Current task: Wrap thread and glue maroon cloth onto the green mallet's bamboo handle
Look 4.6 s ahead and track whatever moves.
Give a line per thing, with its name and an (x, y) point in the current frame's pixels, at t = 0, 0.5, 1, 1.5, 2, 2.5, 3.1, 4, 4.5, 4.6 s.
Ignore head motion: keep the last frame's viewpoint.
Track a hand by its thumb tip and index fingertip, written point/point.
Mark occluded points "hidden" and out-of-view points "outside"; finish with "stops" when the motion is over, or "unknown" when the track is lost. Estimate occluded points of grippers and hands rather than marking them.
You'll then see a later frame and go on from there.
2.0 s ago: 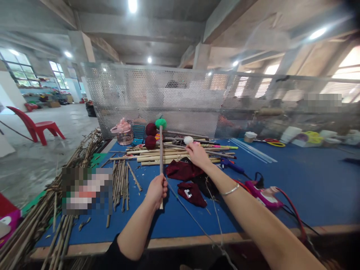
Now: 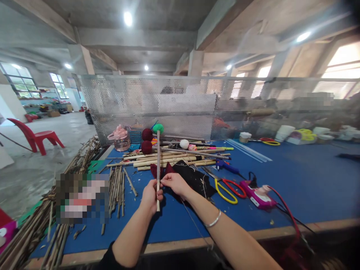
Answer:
green-headed bamboo mallet: (159, 164) (167, 164) (167, 164) (169, 162) (171, 165) (166, 162) stops
thin beige thread: (194, 223) (196, 224) (198, 224) (198, 218) (199, 219) (199, 218) (201, 224) stops
left hand: (158, 178)/(160, 182) (165, 181)/(167, 183) (177, 187)/(166, 189) (178, 188)/(170, 192) (180, 189)/(172, 192) (178, 186)/(172, 191) (179, 189)/(174, 192) stops
right hand: (161, 180)/(162, 182) (164, 178)/(166, 183) (166, 179)/(170, 183) (167, 177)/(172, 181) (167, 180)/(171, 183) (168, 179)/(171, 181) stops

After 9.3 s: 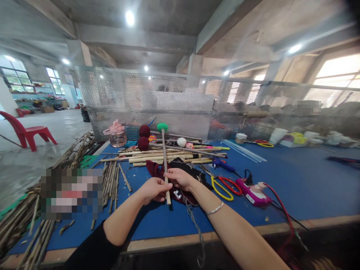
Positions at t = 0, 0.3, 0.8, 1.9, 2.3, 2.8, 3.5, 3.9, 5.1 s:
green-headed bamboo mallet: (165, 160) (166, 159) (167, 158) (167, 160) (167, 160) (165, 160) (165, 159) (162, 158) (153, 160)
thin beige thread: (193, 219) (193, 221) (196, 220) (194, 220) (192, 220) (193, 221) (191, 221) (189, 216) (265, 256)
left hand: (174, 184)/(167, 189) (175, 185)/(172, 189) (173, 184)/(170, 186) (175, 188)/(173, 188) (175, 185)/(173, 187) (176, 187)/(174, 188) (176, 187)/(174, 188) (172, 188)/(169, 186) (153, 176)/(154, 181)

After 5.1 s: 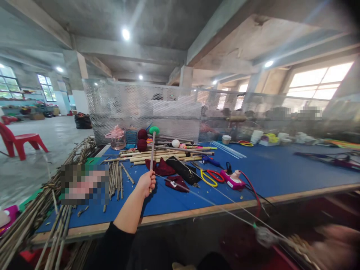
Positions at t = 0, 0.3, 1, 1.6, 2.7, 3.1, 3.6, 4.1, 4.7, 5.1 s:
green-headed bamboo mallet: (152, 156) (153, 156) (159, 161) (156, 169) (162, 167) (164, 168) (164, 167) (162, 168) stops
thin beige thread: (236, 217) (192, 200) (208, 190) (214, 198) (184, 210) (186, 210) stops
left hand: (153, 169)/(154, 173) (153, 169)/(154, 173) (157, 178)/(162, 181) (146, 183)/(157, 188) (169, 189)/(165, 192) (169, 190)/(166, 192) (169, 189)/(164, 194) (172, 191)/(165, 196) (169, 189)/(164, 195) (168, 189)/(162, 195)

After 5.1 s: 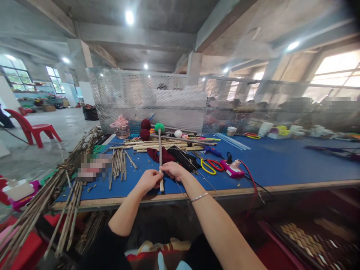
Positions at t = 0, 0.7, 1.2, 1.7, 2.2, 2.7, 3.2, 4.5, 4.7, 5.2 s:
thin beige thread: (183, 194) (182, 191) (182, 192) (182, 193) (188, 204) stops

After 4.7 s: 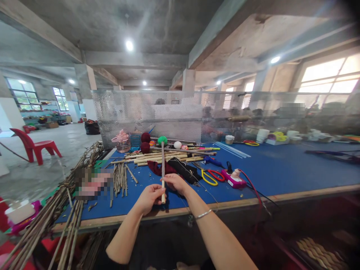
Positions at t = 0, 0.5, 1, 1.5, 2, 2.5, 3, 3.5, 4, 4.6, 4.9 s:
thin beige thread: (190, 219) (190, 219) (190, 218) (189, 216) (188, 215) (189, 214) (187, 210) (184, 205) (183, 205) (181, 200) (179, 198)

